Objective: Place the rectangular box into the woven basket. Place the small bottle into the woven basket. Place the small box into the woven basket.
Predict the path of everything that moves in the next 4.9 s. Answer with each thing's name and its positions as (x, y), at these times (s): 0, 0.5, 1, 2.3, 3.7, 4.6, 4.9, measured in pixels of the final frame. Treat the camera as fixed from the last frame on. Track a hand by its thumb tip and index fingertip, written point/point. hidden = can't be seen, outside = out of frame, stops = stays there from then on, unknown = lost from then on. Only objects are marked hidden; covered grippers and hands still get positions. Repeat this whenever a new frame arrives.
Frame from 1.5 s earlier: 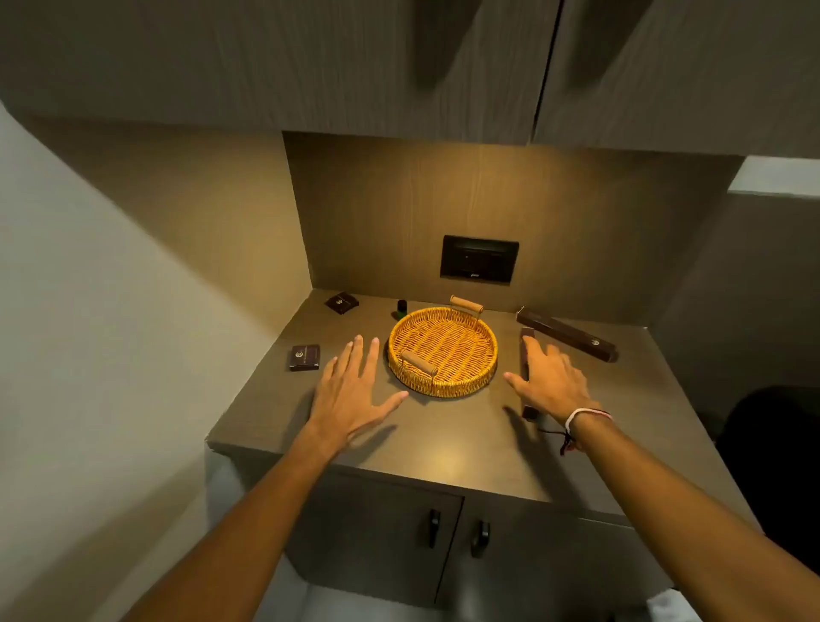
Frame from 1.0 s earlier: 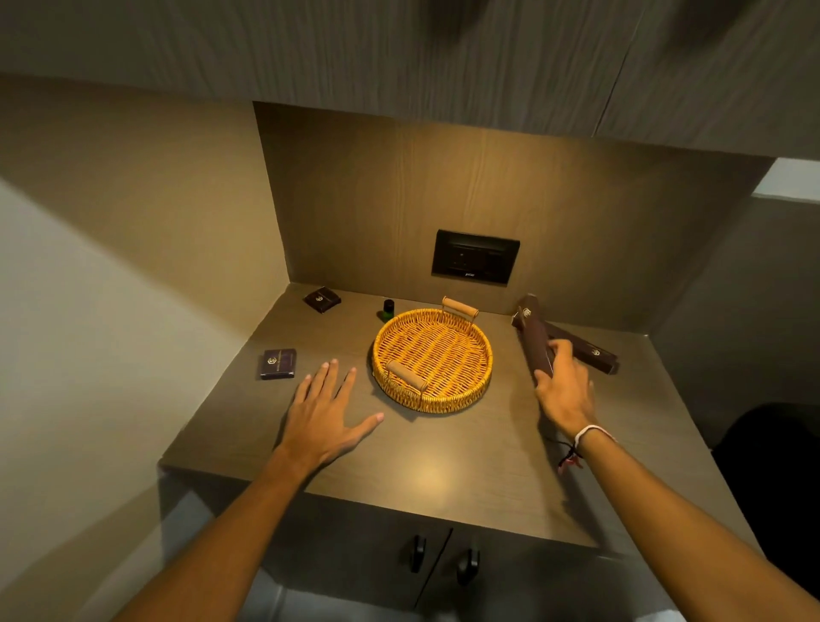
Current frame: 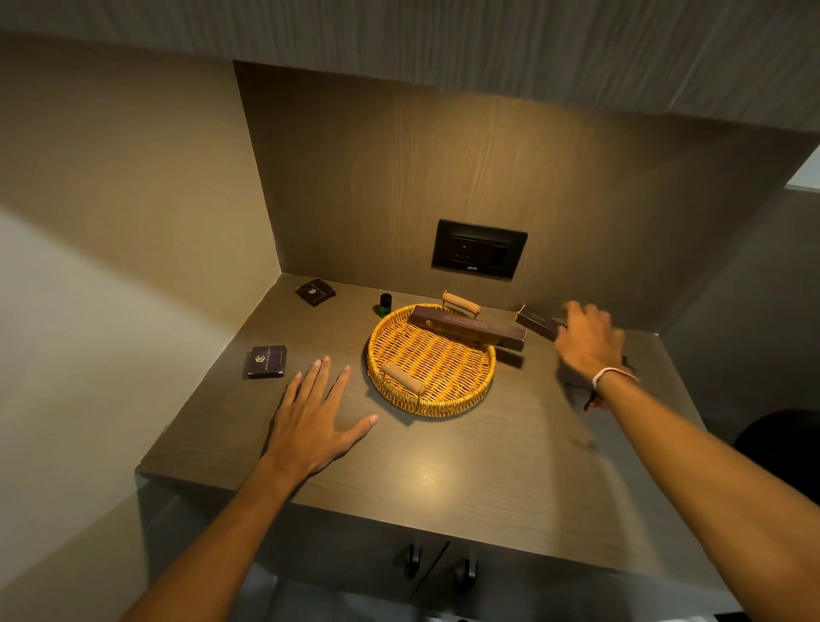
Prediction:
long brown rectangular box: (559, 332) (555, 295) (445, 358) (438, 379) stops
small green bottle with black cap: (384, 305) (384, 305) (384, 305) (385, 301) (482, 365) stops
small square brown box: (266, 362) (266, 362) (266, 362) (266, 362) (266, 362) (280, 354) (370, 313)
left hand: (372, 418)/(345, 364) (372, 417)/(346, 363) (372, 416)/(346, 362) (370, 414)/(346, 362) (370, 414)/(346, 363) (297, 362)/(273, 353) (385, 326)/(369, 300)
right hand: (565, 339)/(569, 322) (572, 337)/(578, 314) (474, 363)/(461, 346) (387, 306)/(384, 295) (483, 301)/(493, 300) (531, 366)/(548, 347) (530, 366)/(548, 348)

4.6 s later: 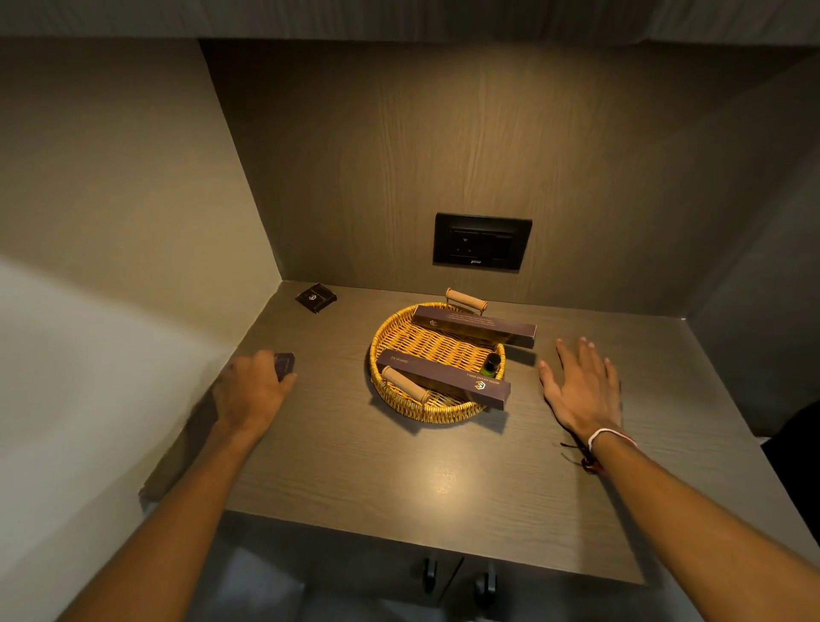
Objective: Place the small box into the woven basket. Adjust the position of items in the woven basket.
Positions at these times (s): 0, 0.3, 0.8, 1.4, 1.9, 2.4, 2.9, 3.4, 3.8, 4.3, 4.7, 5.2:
small square brown box: (281, 365) (368, 317) (410, 334) stops
small square brown box: (316, 298) (316, 298) (316, 298) (316, 298) (322, 296) (338, 315) (436, 328) (442, 343) stops
left hand: (297, 373)/(272, 366) (384, 331)/(366, 305) (420, 346)/(402, 323) (399, 315)/(375, 318) (327, 314)/(324, 301) (336, 326)/(337, 316) (439, 346)/(445, 313) (453, 356)/(431, 333) (454, 350)/(431, 330) (478, 333)/(460, 327) (437, 384)/(431, 378) (438, 383)/(430, 374)
right hand: (544, 363)/(562, 341) (543, 363)/(562, 342) (544, 362)/(561, 343) (542, 363)/(561, 342) (543, 362)/(561, 344) (536, 367)/(556, 339) (534, 366)/(555, 339) (534, 364)/(554, 339) (534, 364)/(555, 338) (534, 366)/(555, 340) (551, 328)/(551, 352) (450, 298)/(452, 286)

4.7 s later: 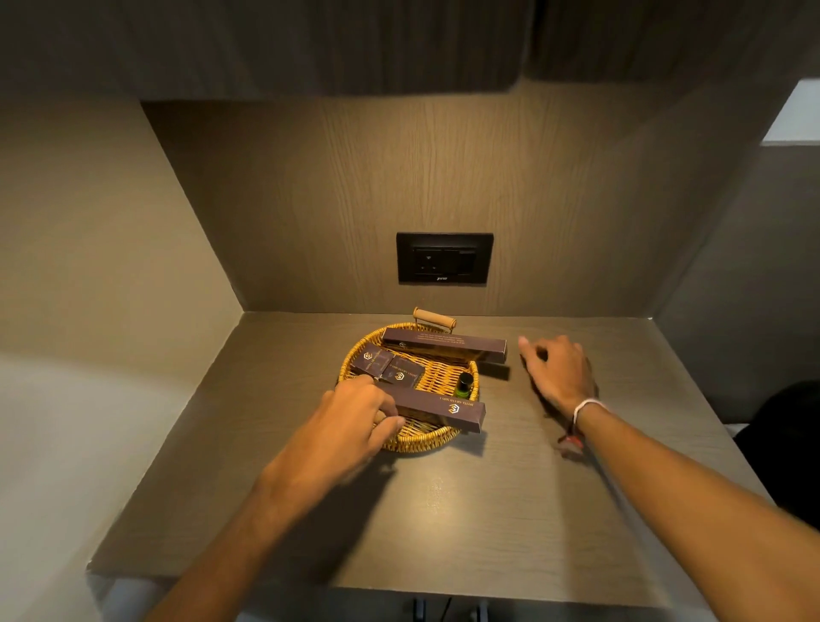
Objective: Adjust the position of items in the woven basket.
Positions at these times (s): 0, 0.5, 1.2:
round woven basket with handles: (410, 386) (410, 386) (427, 393)
left hand: (408, 413)/(402, 407) (409, 412)/(402, 402) (371, 384)/(367, 365)
right hand: (522, 341)/(526, 364) (418, 318)/(420, 305) (476, 343)/(487, 333)

